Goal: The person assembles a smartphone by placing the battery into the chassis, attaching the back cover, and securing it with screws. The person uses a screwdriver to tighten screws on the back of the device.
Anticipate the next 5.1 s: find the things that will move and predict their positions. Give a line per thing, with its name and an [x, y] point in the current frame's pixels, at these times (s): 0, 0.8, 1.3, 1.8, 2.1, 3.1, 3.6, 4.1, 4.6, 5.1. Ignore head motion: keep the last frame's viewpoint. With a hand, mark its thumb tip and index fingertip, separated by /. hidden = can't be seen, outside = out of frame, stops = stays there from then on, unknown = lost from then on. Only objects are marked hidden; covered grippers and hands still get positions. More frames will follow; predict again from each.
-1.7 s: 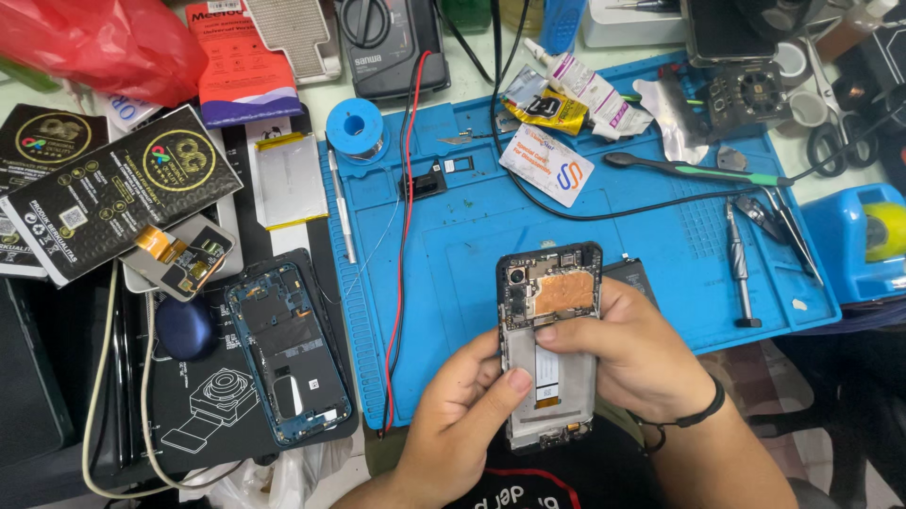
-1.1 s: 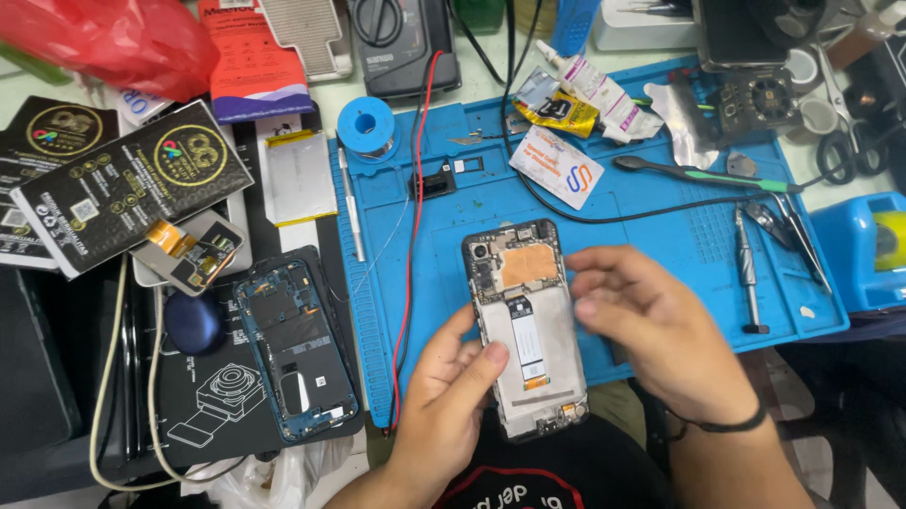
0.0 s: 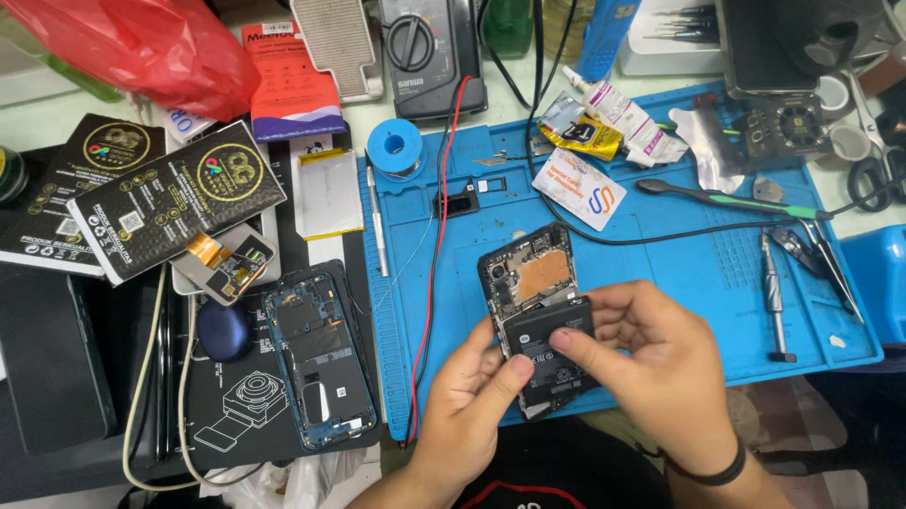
opened smartphone chassis: [538, 322] [555, 348] [565, 362] [570, 375] [574, 377] [543, 348] [535, 329] stops
black phone battery: [552, 349] [558, 377] [558, 393] [560, 400] [564, 401] [548, 382] hidden hidden hidden hidden
left hand: [523, 363]/[526, 305] [537, 380]/[541, 320] [540, 402]/[545, 343] [543, 411]/[551, 356] [545, 417]/[554, 362] [539, 442]/[551, 320] [563, 455]/[527, 321] [579, 442]/[536, 316] stops
right hand: [560, 338]/[578, 304] [573, 367]/[588, 355] [597, 371]/[597, 349] [604, 381]/[599, 349] [610, 381]/[606, 346] [566, 318]/[554, 259] [561, 381]/[546, 316] [564, 368]/[554, 319] [566, 368]/[558, 322] [568, 372]/[560, 326]

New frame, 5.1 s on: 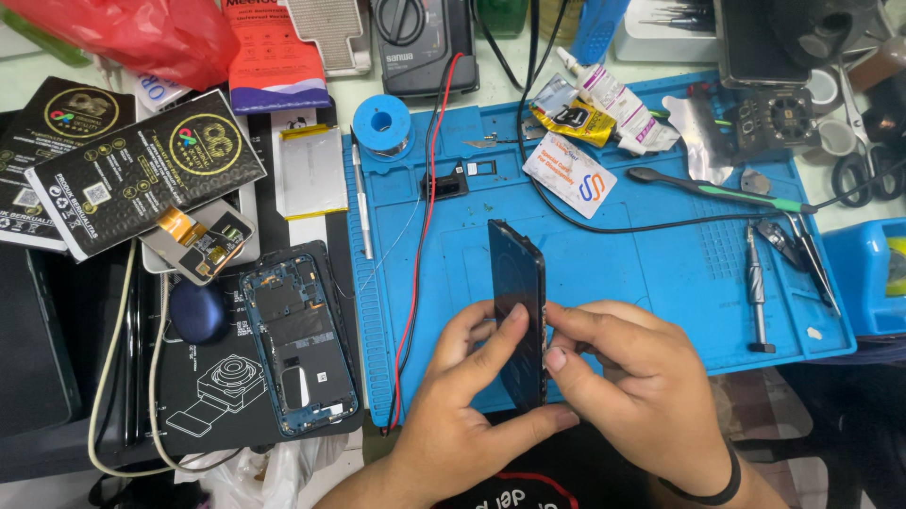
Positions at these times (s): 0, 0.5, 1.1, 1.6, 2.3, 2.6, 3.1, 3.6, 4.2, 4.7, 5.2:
opened smartphone chassis: [520, 317] [520, 319] [518, 318] [517, 318] [516, 315] [518, 315] [517, 314] [518, 315] [553, 298] [525, 305] [517, 307]
left hand: [568, 428]/[526, 306] [569, 429]/[527, 309] [567, 431]/[524, 309] [567, 429]/[524, 307] [567, 427]/[525, 304] [565, 425]/[525, 304] [566, 423]/[524, 303] [566, 424]/[524, 304] [550, 380]/[487, 265] [512, 342]/[507, 305] [506, 336]/[503, 312]
right hand: [553, 359]/[546, 313] [555, 359]/[548, 314] [551, 359]/[547, 313] [550, 358]/[546, 312] [551, 356]/[544, 310] [549, 355]/[543, 311] [551, 354]/[545, 309] [553, 356]/[546, 311] [586, 333]/[591, 263] [567, 344]/[556, 304] [543, 346]/[538, 311]

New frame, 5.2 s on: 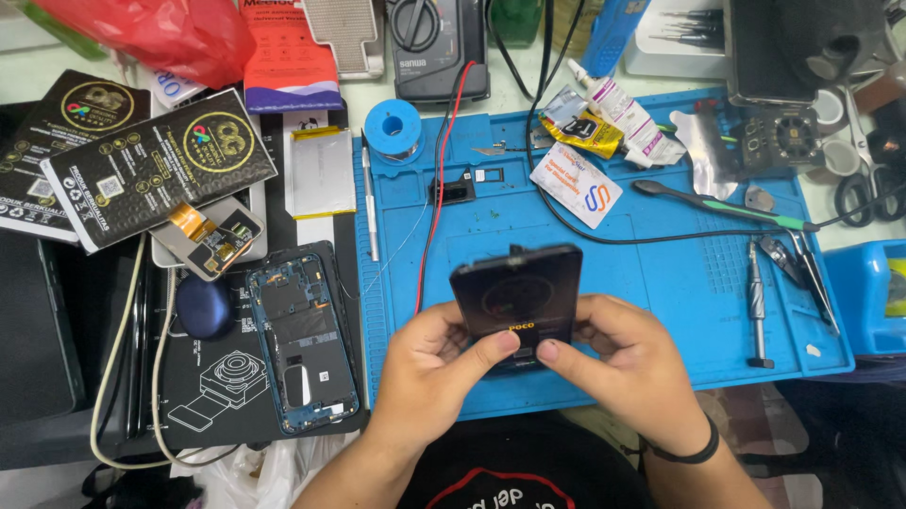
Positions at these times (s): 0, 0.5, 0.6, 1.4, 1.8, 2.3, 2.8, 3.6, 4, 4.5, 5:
opened smartphone chassis: [520, 314] [537, 353] [535, 352] [525, 332] [551, 315] [591, 362] [575, 377] [610, 434] [606, 409] [577, 347] [561, 386]
black phone battery: hidden hidden hidden hidden hidden [593, 397] [579, 410] [614, 460] [606, 435] [562, 372] hidden
left hand: [508, 342]/[506, 318] [518, 371]/[517, 343] [520, 372]/[515, 342] [510, 359]/[507, 334] [540, 378]/[534, 335] [516, 317]/[502, 268] [536, 320]/[534, 294] [570, 438]/[570, 380] [579, 405]/[586, 371] [570, 392]/[570, 310] [528, 420]/[538, 372]
right hand: [544, 354]/[540, 318] [566, 364]/[585, 331] [566, 363]/[587, 332] [539, 362]/[548, 312] [522, 418]/[575, 280] [651, 400]/[531, 334] [628, 421]/[517, 380] [672, 467]/[543, 400] [658, 459]/[543, 380] [580, 378]/[548, 359] [660, 425]/[624, 378]

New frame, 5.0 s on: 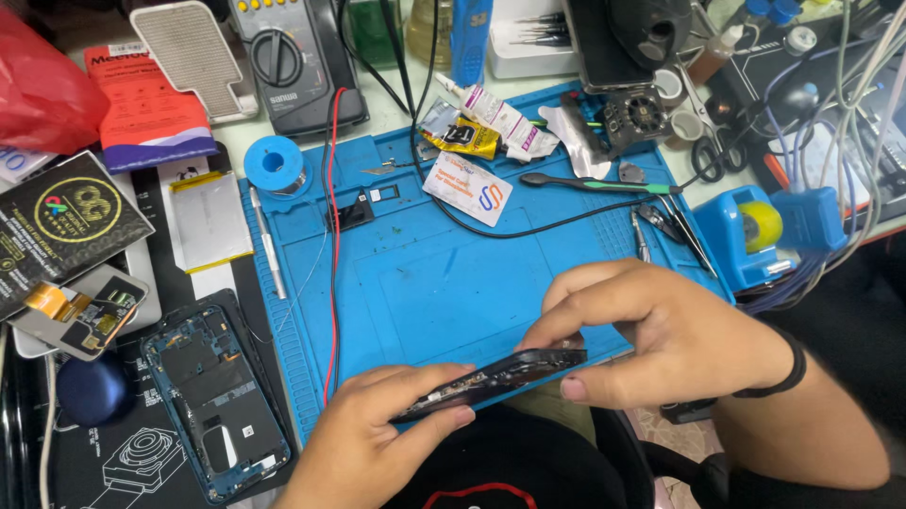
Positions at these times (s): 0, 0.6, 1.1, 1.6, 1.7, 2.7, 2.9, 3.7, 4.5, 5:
opened smartphone chassis: [488, 382] [498, 385] [487, 391] [480, 380] [479, 377] [463, 323] [468, 322] [483, 353] [487, 357] [488, 359]
black phone battery: hidden hidden hidden [464, 398] [463, 396] [452, 350] [456, 349] [468, 378] stops
left hand: [466, 422]/[469, 374] [466, 420]/[473, 379] [471, 426]/[479, 377] [470, 422]/[470, 369] [470, 419]/[470, 367] [469, 363]/[458, 321] [472, 363]/[463, 323] [482, 399]/[477, 348] [487, 405]/[481, 352] [487, 405]/[480, 354]
right hand: [577, 396]/[539, 360] [562, 393]/[547, 369] [563, 385]/[562, 366] [543, 352]/[548, 337] [540, 345]/[544, 332] [493, 323]/[503, 300] [500, 326]/[511, 306] [530, 323]/[509, 306] [550, 322]/[530, 303] [549, 319]/[543, 307]

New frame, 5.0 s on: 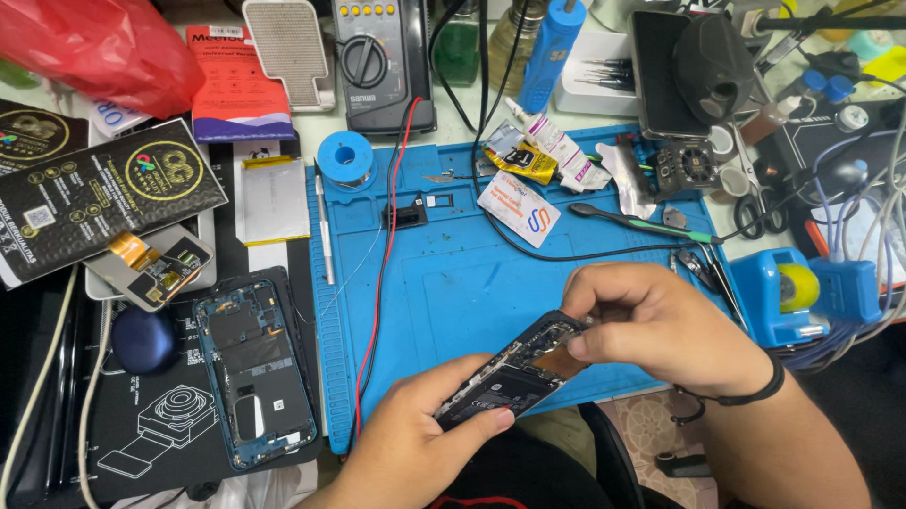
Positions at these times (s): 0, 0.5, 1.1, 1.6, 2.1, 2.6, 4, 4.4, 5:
opened smartphone chassis: [514, 375] [513, 371] [513, 374] [489, 346] [520, 340] [518, 323] [505, 312] [557, 333] [495, 347]
black phone battery: [497, 394] [498, 395] [495, 399] [475, 378] [503, 371] [508, 357] [507, 333] [565, 355] [516, 346]
blue and black phone midframe: [255, 372] [255, 372] [255, 372] [255, 372] [255, 372] [255, 372] [216, 370] [210, 373] [256, 358]
left hand: [508, 420]/[506, 369] [507, 421]/[509, 374] [505, 423]/[511, 367] [489, 396]/[481, 335] [512, 394]/[513, 340] [501, 376]/[501, 315] [204, 396]/[217, 392] [197, 402]/[204, 389] [272, 415]/[248, 402]
right hand: [579, 345]/[575, 333] [576, 345]/[579, 330] [563, 328]/[560, 321] [529, 355]/[512, 307] [560, 335]/[545, 290] [552, 332]/[532, 286] [525, 308]/[504, 287] [580, 333]/[558, 318] [503, 346]/[478, 317]

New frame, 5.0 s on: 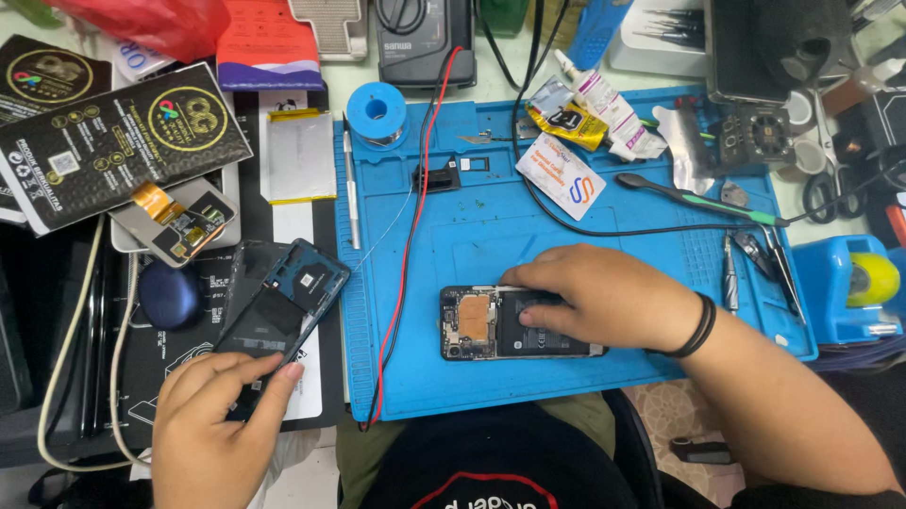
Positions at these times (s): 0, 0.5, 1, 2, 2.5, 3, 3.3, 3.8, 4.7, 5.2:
opened smartphone chassis: [521, 322] [504, 330] [516, 327] [511, 327] [506, 328] [505, 332] stops
black phone battery: [544, 322] [523, 330] [537, 326] [531, 322] [528, 326] stops
blue and black phone midframe: [280, 318] [257, 324] [280, 331] stops
small black speaker cover: hidden hidden [750, 250] [620, 323] [594, 321] stops
left hand: [295, 375]/[272, 361] [249, 398]/[224, 380] [386, 423]/[366, 401] [587, 447]/[598, 370] [589, 445]/[592, 362] [587, 444]/[591, 362] [589, 438]/[578, 349] [586, 439]/[579, 353] [584, 440]/[584, 361] [583, 439]/[589, 360]
right hand: [531, 322]/[505, 290] [535, 325]/[530, 291] [758, 270]/[761, 248] [620, 332]/[608, 297] [596, 331]/[584, 292] [592, 335]/[583, 292] [592, 336]/[588, 291] [600, 328]/[589, 302] [591, 331]/[588, 297] [589, 331]/[585, 298]

